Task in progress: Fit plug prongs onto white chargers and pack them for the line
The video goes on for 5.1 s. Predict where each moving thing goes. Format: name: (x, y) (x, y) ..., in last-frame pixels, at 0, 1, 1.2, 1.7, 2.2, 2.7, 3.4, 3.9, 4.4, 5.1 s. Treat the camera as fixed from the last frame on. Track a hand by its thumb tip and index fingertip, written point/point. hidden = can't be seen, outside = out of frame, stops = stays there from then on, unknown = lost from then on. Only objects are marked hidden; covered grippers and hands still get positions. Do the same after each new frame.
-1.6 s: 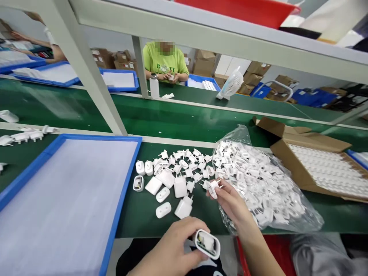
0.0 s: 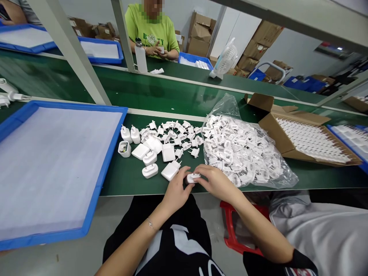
white charger body: (193, 179) (137, 202) (114, 203) (27, 116) (25, 110) stops
white two-prong plug cap: (194, 176) (124, 191) (85, 201) hidden hidden hidden hidden hidden hidden hidden
pair of white chargers: (150, 164) (150, 164) (149, 169) (152, 172) (126, 153) (62, 128) (43, 112) (39, 113) (44, 111) (49, 111)
white charger body: hidden hidden hidden outside outside outside outside outside outside (113, 81)
left hand: (192, 184)/(191, 169) (122, 205)/(126, 192) (85, 207)/(89, 191) (24, 115)/(21, 113) (29, 101)/(25, 100) (67, 137)/(54, 121) (52, 117)/(38, 115) (55, 116)/(42, 121) (60, 113)/(48, 122) (127, 102)/(126, 100)
right hand: (195, 177)/(193, 177) (154, 179)/(152, 149) (152, 177)/(144, 158) (154, 181)/(147, 163) (126, 165)/(116, 141) (64, 133)/(50, 117) (97, 185)/(98, 183) (100, 190)/(96, 187) unknown

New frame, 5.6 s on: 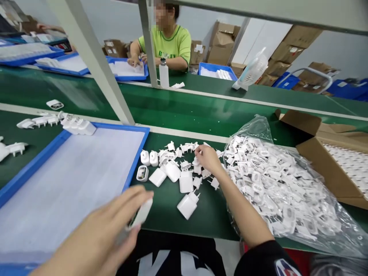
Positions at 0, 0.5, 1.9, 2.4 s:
white charger body: (140, 215) (150, 228) (126, 233) (133, 228)
white two-prong plug cap: hidden (196, 159) (160, 210) (160, 211)
left hand: (136, 223)/(152, 193) (162, 215)/(167, 194) (158, 216)/(154, 197) (158, 217)/(159, 205)
right hand: (198, 152)/(195, 155) (196, 158)/(195, 156) (163, 210)/(157, 210) (161, 212)/(160, 212)

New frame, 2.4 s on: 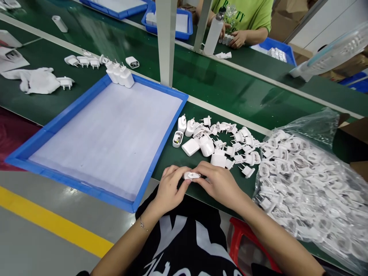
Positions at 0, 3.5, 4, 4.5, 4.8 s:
pair of white chargers: (186, 126) (132, 88) (135, 87) (137, 78) (139, 78)
white charger body: hidden (205, 68) (205, 68) (205, 68) (210, 86)
left hand: (189, 179)/(191, 169) (137, 96)/(130, 80) (139, 91)/(126, 82) (143, 83)/(130, 76) (160, 132)/(160, 119)

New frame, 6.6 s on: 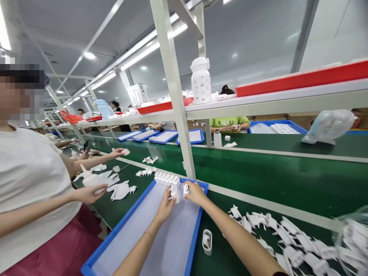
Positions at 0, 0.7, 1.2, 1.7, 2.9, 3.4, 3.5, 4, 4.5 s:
white charger: (175, 192) (182, 182) (182, 182) (182, 182) hidden hidden hidden hidden hidden
white charger: (186, 190) (188, 182) (193, 188) (193, 188) hidden hidden hidden hidden hidden
white charger: outside outside (270, 275) (221, 228) (186, 183) hidden hidden hidden (191, 188)
white charger: outside outside outside outside (193, 184) (190, 183) (194, 187) stops
left hand: (177, 195)/(173, 185) (177, 191)/(178, 190) (249, 255)/(253, 254) (221, 232)/(215, 215) (190, 190)/(188, 192) unknown
right hand: (187, 198)/(185, 187) (192, 188)/(192, 174) outside/(279, 269) outside (194, 190)/(192, 179) (196, 187)/(197, 180) (195, 185)/(198, 178) (206, 197)/(204, 184) (232, 231)/(226, 231)

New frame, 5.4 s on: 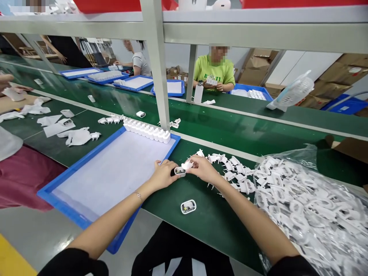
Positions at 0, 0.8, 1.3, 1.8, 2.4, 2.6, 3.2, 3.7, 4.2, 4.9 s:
white charger body: (179, 172) (181, 172) (164, 154) (171, 137) stops
white two-prong plug cap: (187, 165) (181, 168) (160, 152) hidden hidden hidden hidden hidden hidden hidden
white charger body: (188, 206) (188, 206) (188, 206) (188, 206) (189, 202) (189, 194) (189, 193) (189, 193) (189, 192) (139, 175)
white two-prong plug cap: hidden hidden hidden hidden hidden (198, 172) (189, 190) (190, 191) (190, 190) (128, 179)
bunch of white plug caps: (174, 123) (174, 123) (174, 123) (174, 123) (174, 123) (174, 123) (174, 123) (174, 123) (174, 123) (233, 136)
left hand: (179, 175)/(178, 171) (179, 173)/(178, 171) (163, 159)/(159, 155) (172, 143)/(169, 147) (184, 207)/(187, 199) (185, 199)/(187, 192) (189, 197)/(189, 191) (190, 198)/(189, 191) (189, 198)/(190, 190) (141, 181)/(134, 174)
right hand: (187, 171)/(186, 167) (180, 171)/(181, 171) (194, 172)/(190, 165) (195, 216)/(189, 185) (206, 177)/(198, 173) (205, 175)/(197, 173) (190, 193)/(187, 189) (191, 192)/(188, 191) (191, 191)/(188, 189) (236, 129)/(238, 130)

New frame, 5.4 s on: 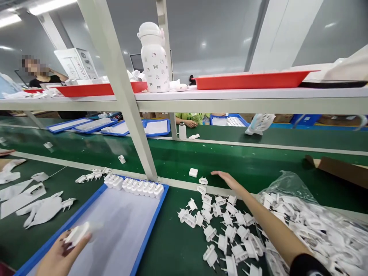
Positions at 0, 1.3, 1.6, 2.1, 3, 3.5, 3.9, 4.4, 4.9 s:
white charger body: (78, 234) (101, 197) (101, 197) (101, 197) (101, 197) (101, 197) (101, 197) (101, 197) hidden
white charger body: (193, 172) (178, 260) (178, 261) (178, 263) (177, 270) (178, 268) (178, 271) (107, 223) (106, 194)
white two-prong plug cap: hidden hidden (192, 207) (188, 221) (178, 264) (178, 264) (172, 258) (104, 220) (106, 190)
left hand: (89, 230)/(78, 229) outside/(168, 246) (179, 272)/(175, 245) (178, 273)/(179, 258) outside/(177, 258) (176, 271)/(178, 268) outside/(174, 255) (114, 230)/(109, 226) (108, 195)/(99, 200)
right hand: (219, 172)/(211, 177) (177, 264)/(176, 243) (198, 211)/(189, 207) (187, 225)/(189, 220) (182, 263)/(177, 264) (183, 262)/(182, 266) (180, 260)/(175, 255) (194, 216)/(191, 204) (184, 211)/(180, 211)

